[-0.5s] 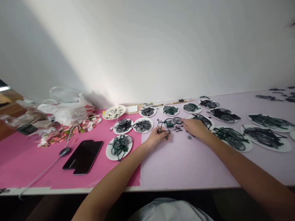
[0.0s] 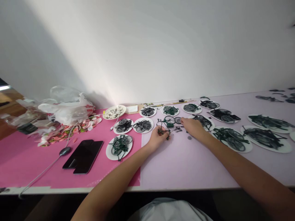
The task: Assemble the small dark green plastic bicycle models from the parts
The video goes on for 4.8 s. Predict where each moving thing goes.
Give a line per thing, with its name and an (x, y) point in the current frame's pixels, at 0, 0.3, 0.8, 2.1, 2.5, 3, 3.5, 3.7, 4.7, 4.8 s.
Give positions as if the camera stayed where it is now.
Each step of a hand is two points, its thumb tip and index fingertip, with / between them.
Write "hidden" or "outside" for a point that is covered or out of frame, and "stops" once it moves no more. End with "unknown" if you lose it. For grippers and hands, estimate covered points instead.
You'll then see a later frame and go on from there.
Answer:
dark green model bicycle frame with wheel: (164, 128) (163, 123) (163, 124) (164, 126) (164, 125) (162, 123) (159, 123) stops
small thin black screwdriver: hidden (181, 125) (177, 128) (177, 128) (177, 127) (179, 124) (178, 125) (178, 126) stops
left hand: (171, 132)/(164, 131) (169, 130)/(162, 130) (168, 130)/(162, 129) (172, 132)/(162, 130) (171, 132)/(163, 131) (168, 131)/(163, 126) stops
right hand: (183, 123)/(183, 124) (179, 124)/(179, 124) (173, 131)/(173, 132) (171, 130)/(172, 131) (171, 128)/(172, 129) (174, 123)/(172, 123) (173, 125)/(171, 124) (173, 126)/(170, 125) stops

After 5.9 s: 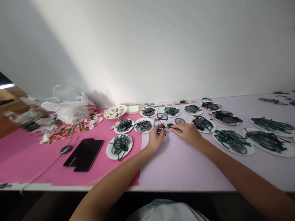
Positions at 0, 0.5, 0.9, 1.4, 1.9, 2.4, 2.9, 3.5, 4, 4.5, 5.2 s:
left hand: (165, 130)/(164, 126) (168, 132)/(167, 125) (167, 131)/(166, 125) (167, 131)/(167, 125) (166, 132)/(167, 126) (166, 132)/(168, 128) (168, 133)/(169, 129) (169, 130)/(168, 130) (166, 129)/(168, 128) stops
right hand: (171, 129)/(171, 130) (173, 127)/(175, 131) (173, 129)/(174, 130) (172, 129)/(174, 130) (172, 128)/(176, 132) (173, 125)/(179, 133) stops

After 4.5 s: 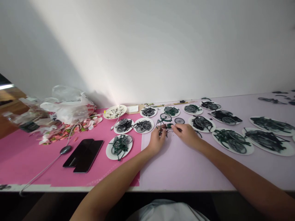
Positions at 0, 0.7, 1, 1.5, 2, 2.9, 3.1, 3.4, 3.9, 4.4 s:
small thin black screwdriver: (177, 129) (176, 129) (176, 129) (176, 129) (173, 130) (184, 118) (187, 115) (187, 121) (186, 128) (185, 128)
right hand: (172, 127)/(180, 133) (172, 128)/(178, 133) (172, 127)/(178, 133) (172, 127)/(178, 133) (171, 131)/(173, 131) (184, 117)/(188, 124) (182, 120)/(188, 122) (183, 126)/(189, 125) (188, 140)/(190, 133) (186, 140)/(186, 136)

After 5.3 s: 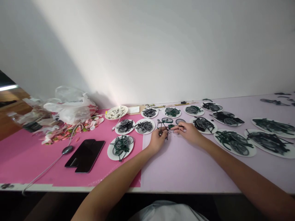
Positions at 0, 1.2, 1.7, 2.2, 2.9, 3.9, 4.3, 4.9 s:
right hand: (176, 131)/(184, 130) (169, 130)/(181, 131) (170, 130)/(180, 131) (170, 130)/(176, 130) (172, 129)/(175, 131) (171, 132)/(174, 133) (171, 132)/(174, 133) (170, 132)/(178, 132)

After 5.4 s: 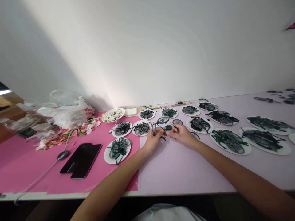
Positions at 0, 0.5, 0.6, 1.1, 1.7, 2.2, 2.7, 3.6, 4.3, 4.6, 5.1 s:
small thin black screwdriver: (174, 127) (175, 129) (174, 130) (174, 129) (176, 129) hidden hidden hidden (184, 128) (184, 128) (186, 131)
dark green plastic chain guard: hidden hidden hidden hidden hidden (191, 137) (191, 137) (193, 137) (180, 135) stops
left hand: (165, 129)/(165, 130) (165, 130)/(166, 129) (166, 130)/(166, 129) (168, 131)/(167, 135) (165, 129)/(165, 131) stops
right hand: (166, 132)/(176, 132) (166, 132)/(176, 133) (166, 133)/(175, 134) (166, 131)/(169, 134) (169, 129)/(174, 134) (183, 116)/(187, 126) (186, 136)/(189, 133) (190, 135)/(193, 135) (179, 132)/(181, 133) (181, 135)/(182, 131) (185, 139)/(185, 135)

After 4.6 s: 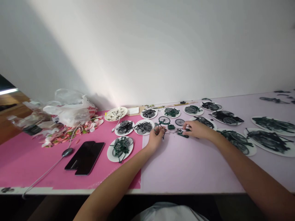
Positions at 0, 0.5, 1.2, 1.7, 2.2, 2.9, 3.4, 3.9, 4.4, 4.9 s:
small thin black screwdriver: (187, 128) (188, 131) (184, 130) (181, 130) (179, 130) stops
dark green plastic chain guard: (183, 134) (182, 134) (176, 136) (171, 138) (169, 139) stops
left hand: (166, 128)/(165, 130) (166, 128)/(166, 129) (168, 129)/(167, 131) (172, 131)/(170, 134) (172, 132)/(170, 135) (171, 133)/(169, 135) (170, 134)/(170, 133) (170, 133)/(170, 133) (170, 132)/(170, 132) (169, 130)/(167, 132)
right hand: (184, 134)/(185, 131) (188, 138)/(187, 135) (177, 137)/(179, 135) (173, 136)/(175, 135) (169, 136)/(172, 133) (168, 134)/(171, 131) stops

